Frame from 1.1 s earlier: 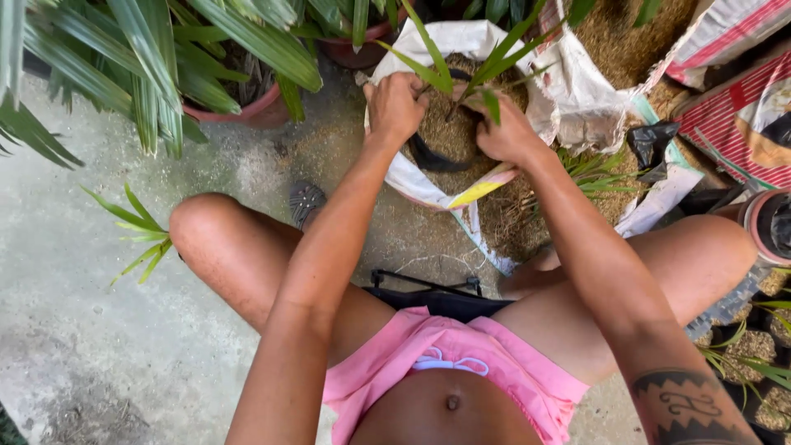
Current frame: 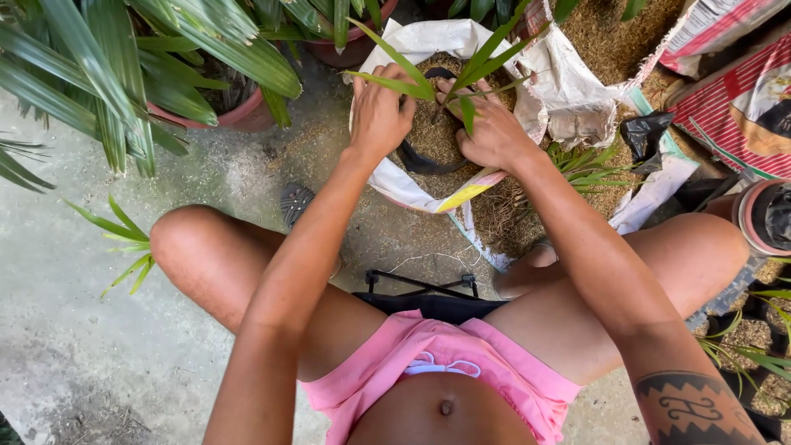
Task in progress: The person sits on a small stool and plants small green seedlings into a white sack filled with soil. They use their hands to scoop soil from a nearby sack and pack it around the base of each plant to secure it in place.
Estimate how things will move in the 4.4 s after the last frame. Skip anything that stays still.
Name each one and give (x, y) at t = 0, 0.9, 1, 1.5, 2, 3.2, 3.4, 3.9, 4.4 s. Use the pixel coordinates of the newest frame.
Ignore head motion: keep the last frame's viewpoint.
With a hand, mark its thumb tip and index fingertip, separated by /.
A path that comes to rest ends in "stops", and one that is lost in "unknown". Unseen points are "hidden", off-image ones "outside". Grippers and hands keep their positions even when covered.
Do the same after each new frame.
left hand: (402, 101)/(411, 102) (411, 136)/(426, 122) (411, 135)/(427, 121) (420, 141)/(429, 129) (418, 151)/(428, 132) (407, 129)/(428, 98) (410, 130)/(431, 104) (409, 119)/(421, 124) (398, 136)/(428, 107)
right hand: (459, 134)/(442, 94) (455, 154)/(444, 124) (452, 151)/(444, 123) (451, 149)/(448, 120) (470, 142)/(463, 122) (449, 120)/(445, 103) (445, 122)/(443, 106) (446, 122)/(436, 100) (453, 137)/(441, 108)

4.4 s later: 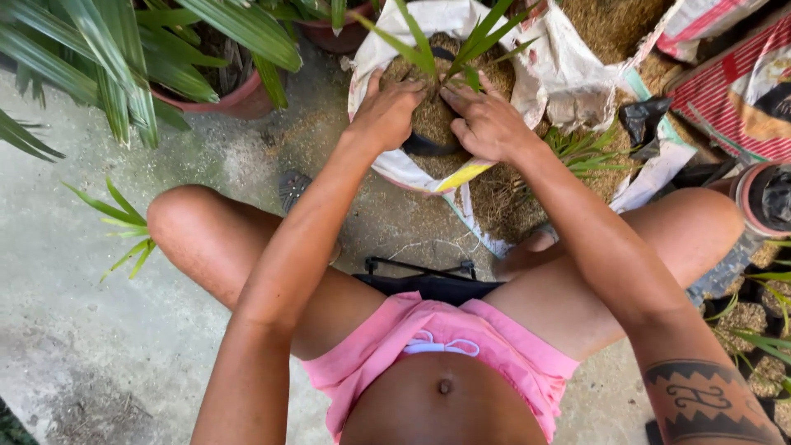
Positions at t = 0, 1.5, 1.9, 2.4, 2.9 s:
left hand: (398, 119)/(428, 90) (410, 154)/(428, 138) (423, 156)/(431, 153) (438, 157)/(441, 157) (441, 160)/(445, 154)
right hand: (453, 119)/(441, 91) (454, 169)/(439, 140) (462, 157)/(455, 145) (459, 156)/(456, 149) (460, 155)/(459, 154)

